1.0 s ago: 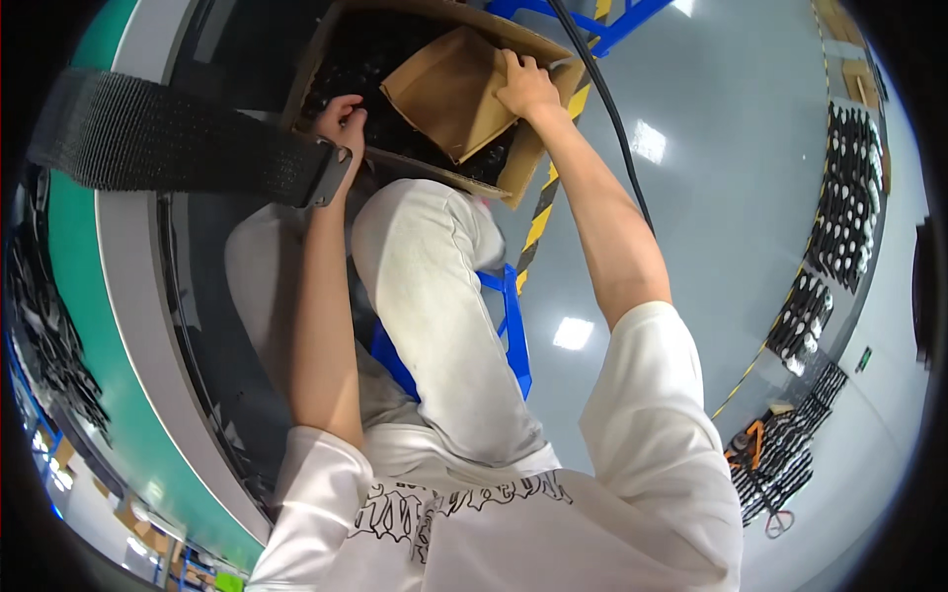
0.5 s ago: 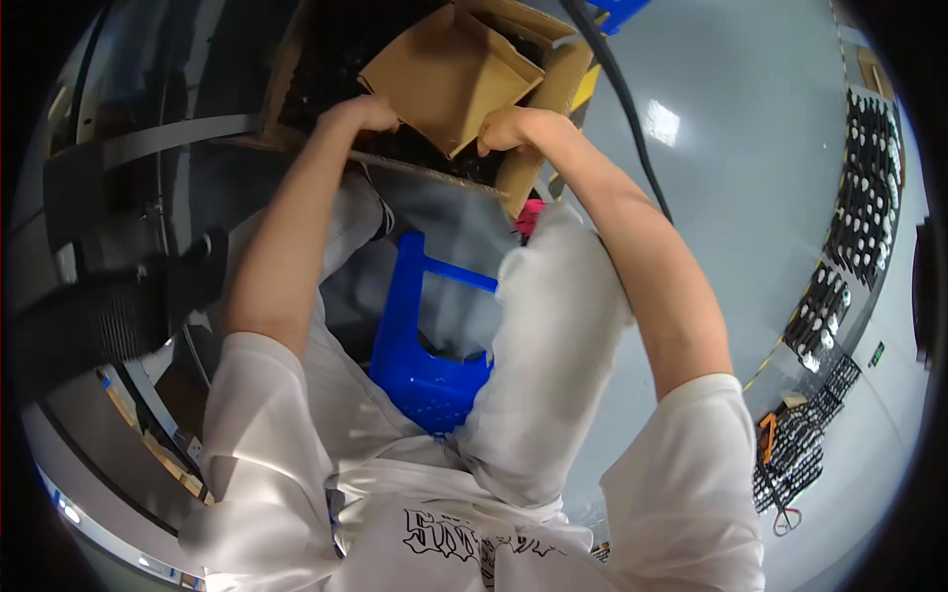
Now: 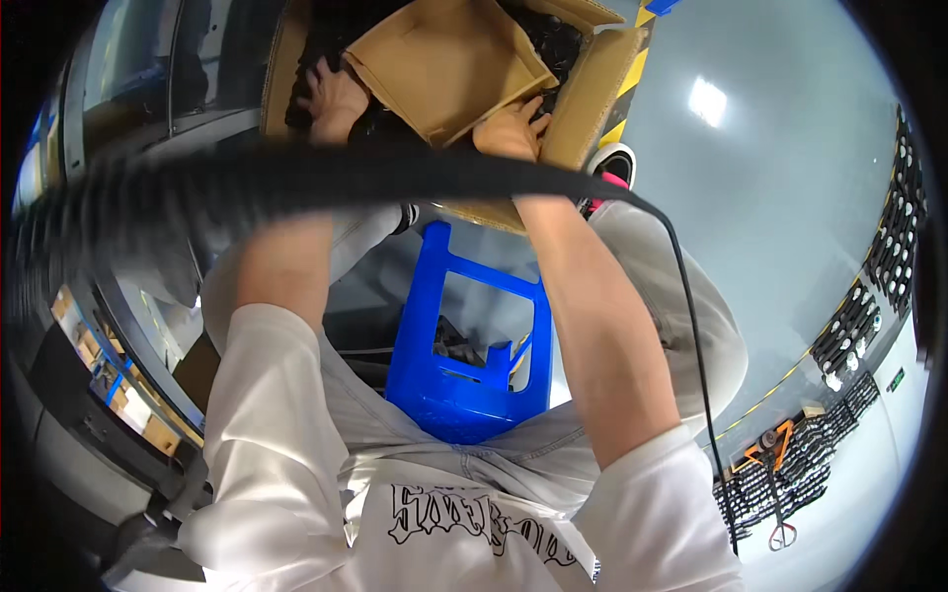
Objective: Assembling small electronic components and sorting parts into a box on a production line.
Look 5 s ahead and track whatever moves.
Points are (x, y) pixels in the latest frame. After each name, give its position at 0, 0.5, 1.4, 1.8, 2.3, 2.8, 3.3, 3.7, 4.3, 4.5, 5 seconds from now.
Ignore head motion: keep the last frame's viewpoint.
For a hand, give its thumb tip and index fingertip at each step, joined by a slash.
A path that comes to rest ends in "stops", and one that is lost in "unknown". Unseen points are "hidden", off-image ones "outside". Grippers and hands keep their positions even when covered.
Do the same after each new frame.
left hand: (372, 73)/(344, 50) (384, 100)/(363, 94) (371, 35)/(362, 34) (424, 34)/(430, 26) (371, 73)/(343, 45) (383, 94)/(369, 94) (353, 44)/(365, 45) (397, 28)/(391, 28) (386, 80)/(365, 59) (374, 99)/(352, 90) (370, 122)/(372, 126)
right hand: (481, 124)/(526, 100) (463, 145)/(492, 122) (460, 36)/(450, 40) (537, 99)/(532, 95) (468, 137)/(513, 103) (466, 142)/(492, 129) (486, 72)/(490, 75) (499, 54)/(495, 56) (482, 127)/(519, 109) (451, 142)/(483, 123) (436, 148)/(456, 138)

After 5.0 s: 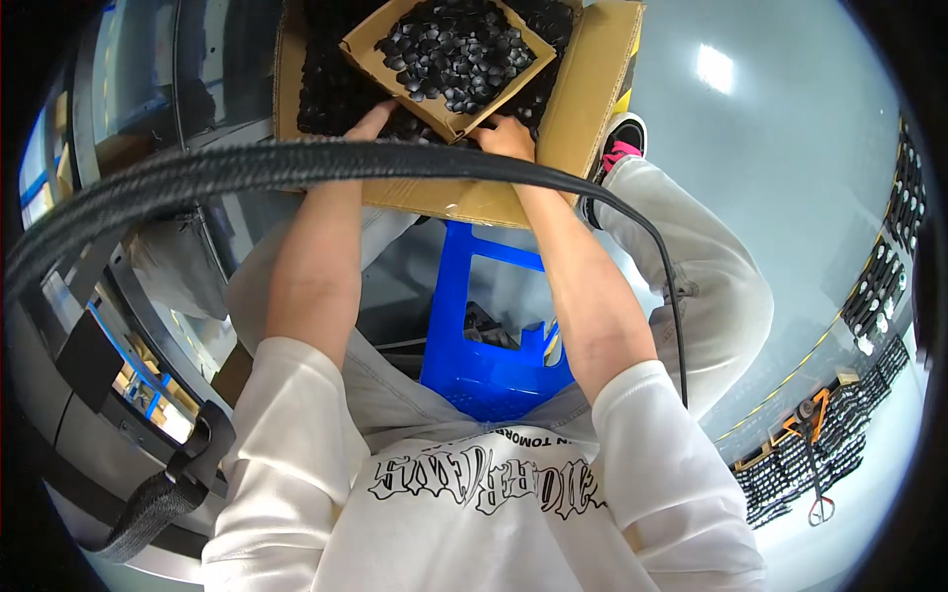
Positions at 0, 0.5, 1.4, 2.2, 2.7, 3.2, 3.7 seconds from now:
small cardboard tray: (447, 56) (447, 56) (447, 56) (447, 56) (447, 56) (485, 54) (492, 39)
handful of black plastic parts: hidden hidden hidden (399, 132) (457, 32) hidden hidden
left hand: (396, 107)/(398, 112) (378, 86)/(388, 94) (400, 66)/(373, 49) (409, 98)/(416, 111) (471, 2)/outside (428, 12)/(413, 10) (388, 15)/(383, 6)
right hand: (462, 128)/(481, 119) (504, 106)/(506, 119) (520, 111)/(556, 88) (492, 131)/(504, 138) (483, 36)/(484, 38) (538, 86)/(542, 87) (508, 75)/(529, 44)

